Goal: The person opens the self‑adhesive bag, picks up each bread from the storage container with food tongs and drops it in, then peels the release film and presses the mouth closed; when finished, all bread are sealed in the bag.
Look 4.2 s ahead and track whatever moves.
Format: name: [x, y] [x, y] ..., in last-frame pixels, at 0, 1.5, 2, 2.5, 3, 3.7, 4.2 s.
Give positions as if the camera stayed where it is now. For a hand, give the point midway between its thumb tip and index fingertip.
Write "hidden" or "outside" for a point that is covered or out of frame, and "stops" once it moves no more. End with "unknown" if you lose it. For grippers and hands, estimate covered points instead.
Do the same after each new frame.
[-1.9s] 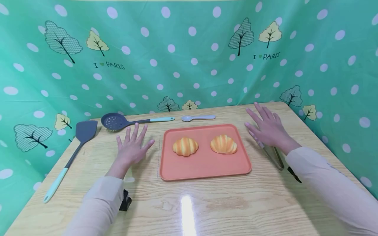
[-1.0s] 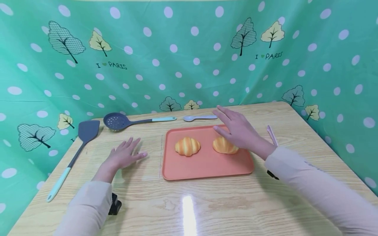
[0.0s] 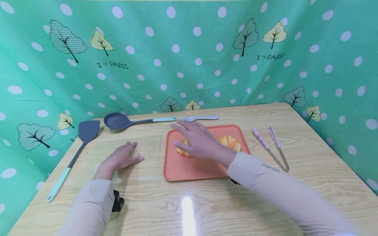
right hand: [170, 134] [151, 161] [154, 163] [156, 165] stops

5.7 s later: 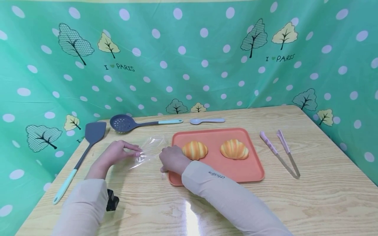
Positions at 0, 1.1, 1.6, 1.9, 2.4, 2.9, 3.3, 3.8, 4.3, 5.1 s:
clear plastic self-adhesive bag: [130, 158] [129, 157] [128, 156] [128, 154] [127, 151] [128, 151] [128, 154] stops
left hand: [137, 154] [133, 144] [129, 140] [131, 138] [131, 138] [133, 142] stops
right hand: [162, 168] [162, 168] [164, 169] [163, 168] [163, 169] [162, 168] [162, 168] [159, 160] [167, 149] [212, 138]

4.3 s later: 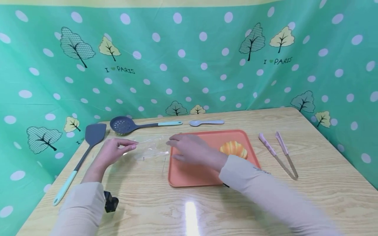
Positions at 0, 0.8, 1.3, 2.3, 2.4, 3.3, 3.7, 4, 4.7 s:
pink-tipped food tongs: [280, 155] [280, 155] [280, 155] [280, 155] [280, 155] [280, 153] [281, 152] [283, 148] [283, 139]
right hand: [167, 151] [211, 140] [241, 138] [277, 143] [279, 144] [277, 149] [278, 148] [278, 143] [278, 139]

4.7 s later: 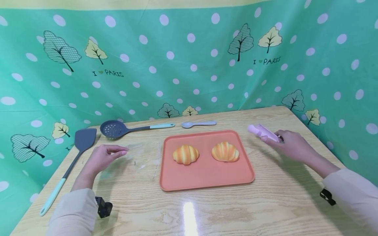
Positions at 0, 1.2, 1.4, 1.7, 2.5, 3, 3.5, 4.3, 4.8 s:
pink-tipped food tongs: [272, 139] [249, 146] [249, 146] [249, 147] [252, 149] [252, 149] [250, 144] [212, 142] [188, 142]
golden striped croissant: [225, 152] [225, 152] [225, 152] [225, 152] [225, 152] [225, 152] [222, 145] [185, 145] [164, 147]
right hand: [268, 139] [242, 147] [241, 148] [240, 149] [242, 152] [241, 153] [240, 147] [201, 146] [180, 149]

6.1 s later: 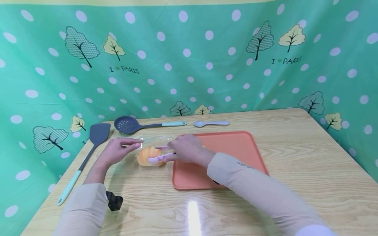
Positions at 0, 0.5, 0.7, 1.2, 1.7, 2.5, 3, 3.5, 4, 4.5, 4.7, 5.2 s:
pink-tipped food tongs: [172, 151] [164, 153] [160, 155] [152, 159] [152, 159] [156, 158] [167, 152] [180, 146] [196, 142] [220, 141] [226, 142] [231, 148]
golden striped croissant: [150, 157] [141, 158] [137, 159] [132, 164] stops
right hand: [166, 159] [155, 159] [152, 160] [146, 163] [148, 163] [153, 163] [163, 158] [176, 152] [192, 146] [215, 144] [220, 145] [226, 151]

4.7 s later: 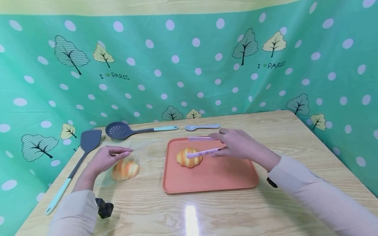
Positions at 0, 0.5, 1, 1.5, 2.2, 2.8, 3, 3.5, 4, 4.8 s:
pink-tipped food tongs: [214, 144] [220, 150] [217, 151] [216, 151] [205, 148] [182, 149] [177, 150] [174, 150] [172, 152] [168, 153]
golden striped croissant: [189, 157] [189, 157] [189, 157] [189, 158] [177, 153] [157, 155] [152, 156] [148, 156] [148, 157] [143, 156]
right hand: [209, 148] [215, 153] [211, 154] [209, 155] [197, 151] [173, 152] [168, 153] [165, 153] [164, 154] [160, 156]

